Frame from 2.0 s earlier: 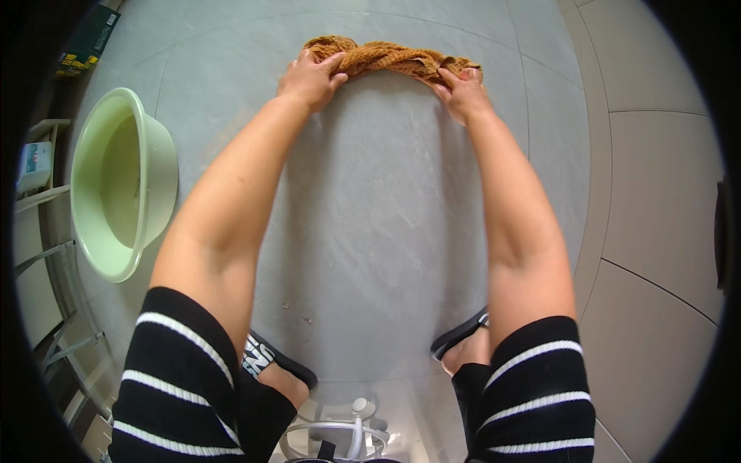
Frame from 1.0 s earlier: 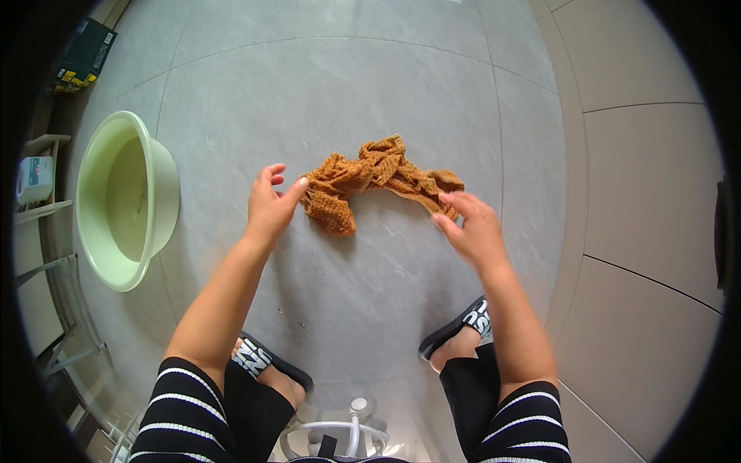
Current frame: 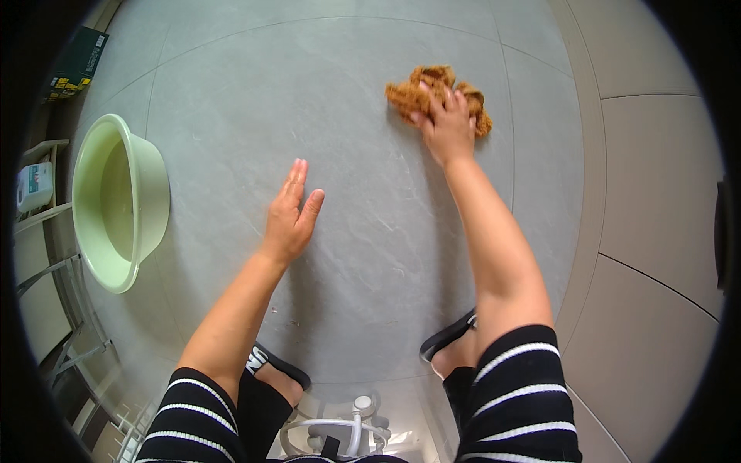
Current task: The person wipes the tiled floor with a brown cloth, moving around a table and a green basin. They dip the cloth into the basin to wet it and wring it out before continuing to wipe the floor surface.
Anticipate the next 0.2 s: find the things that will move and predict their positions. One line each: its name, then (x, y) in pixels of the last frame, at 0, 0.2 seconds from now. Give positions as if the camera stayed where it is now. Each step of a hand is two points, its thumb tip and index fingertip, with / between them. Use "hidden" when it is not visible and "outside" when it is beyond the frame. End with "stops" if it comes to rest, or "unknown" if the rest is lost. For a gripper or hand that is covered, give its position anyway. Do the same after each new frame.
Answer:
brown cloth: (438, 97) (568, 123)
left hand: (333, 190)/(315, 159) (495, 118)/(470, 70)
right hand: (414, 116)/(422, 86) (535, 184)/(529, 156)

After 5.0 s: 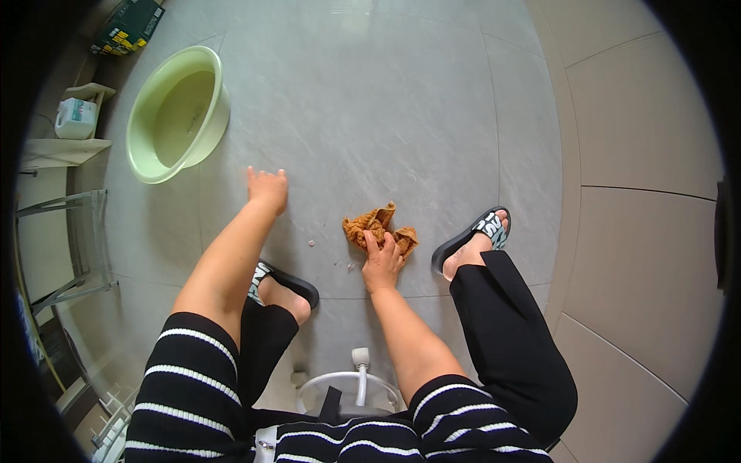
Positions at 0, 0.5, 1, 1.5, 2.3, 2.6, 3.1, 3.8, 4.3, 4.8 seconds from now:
brown cloth: (377, 230) (387, 226) (368, 140) (330, 245) (332, 211) (341, 227) (348, 268) (420, 208) (410, 219) (473, 198)
left hand: (280, 200)/(276, 172) (288, 243)/(289, 221) (253, 248)/(242, 229) (259, 245)/(252, 219) (261, 248)/(248, 225) (286, 237)/(276, 217) (301, 243)/(294, 209) (359, 252)/(356, 195) (360, 254)/(355, 197) (352, 253)/(344, 195)
right hand: (373, 254)/(366, 233) (388, 249)/(383, 224) (359, 155)/(362, 133) (342, 260)/(325, 254) (332, 236)/(323, 227) (352, 236)/(341, 227) (366, 278)/(349, 273) (431, 222)/(422, 208) (419, 237)/(401, 227) (469, 222)/(461, 202)

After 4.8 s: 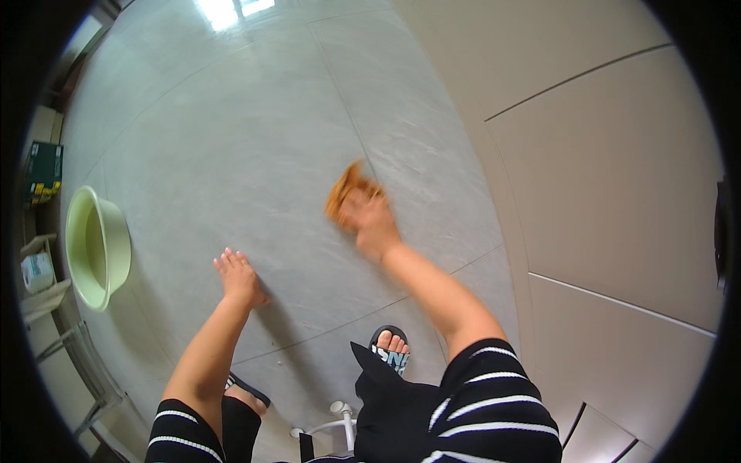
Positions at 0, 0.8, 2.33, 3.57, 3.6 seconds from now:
brown cloth: (353, 197) (495, 282) (566, 453) (669, 210) (711, 194)
left hand: (266, 304)/(236, 254) (361, 295)/(354, 240) unknown
right hand: (362, 223)/(342, 208) (485, 297)/(494, 286) (594, 443)/(596, 407) (676, 225)/(682, 212) unknown

